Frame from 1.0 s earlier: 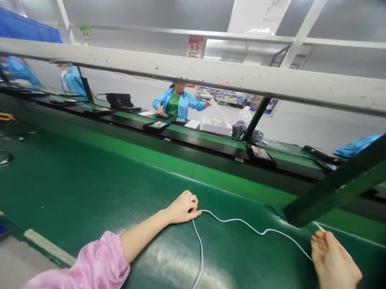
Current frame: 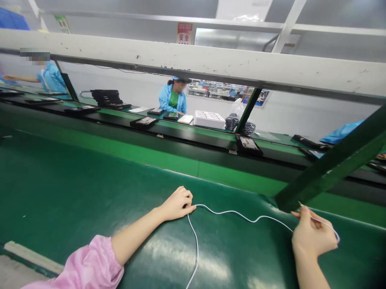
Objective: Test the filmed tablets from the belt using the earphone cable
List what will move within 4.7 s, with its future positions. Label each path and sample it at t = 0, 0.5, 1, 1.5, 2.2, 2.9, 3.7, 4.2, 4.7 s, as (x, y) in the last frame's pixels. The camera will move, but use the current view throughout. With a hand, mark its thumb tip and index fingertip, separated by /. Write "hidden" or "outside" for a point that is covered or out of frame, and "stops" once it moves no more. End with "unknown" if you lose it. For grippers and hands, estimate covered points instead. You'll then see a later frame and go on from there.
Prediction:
right hand: (300, 204)/(304, 212) (298, 205)/(299, 215) (289, 205)/(291, 218) (291, 200)/(285, 215) (294, 204)/(288, 219) (297, 205)/(296, 213) (296, 204)/(299, 212) (305, 208)/(297, 210) (296, 203)/(297, 204)

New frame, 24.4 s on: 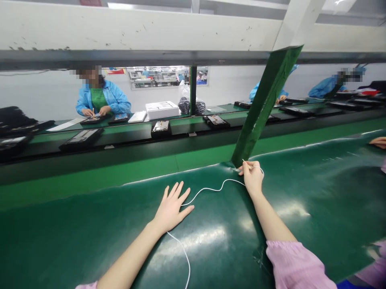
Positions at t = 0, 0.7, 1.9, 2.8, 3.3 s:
white earphone cable with plug: (206, 189) (207, 188) (208, 189) (210, 189) (219, 190)
left hand: (193, 207)/(190, 189) (192, 207)/(190, 190) (184, 208)/(187, 212) (191, 207)/(190, 210) (194, 207)/(191, 194)

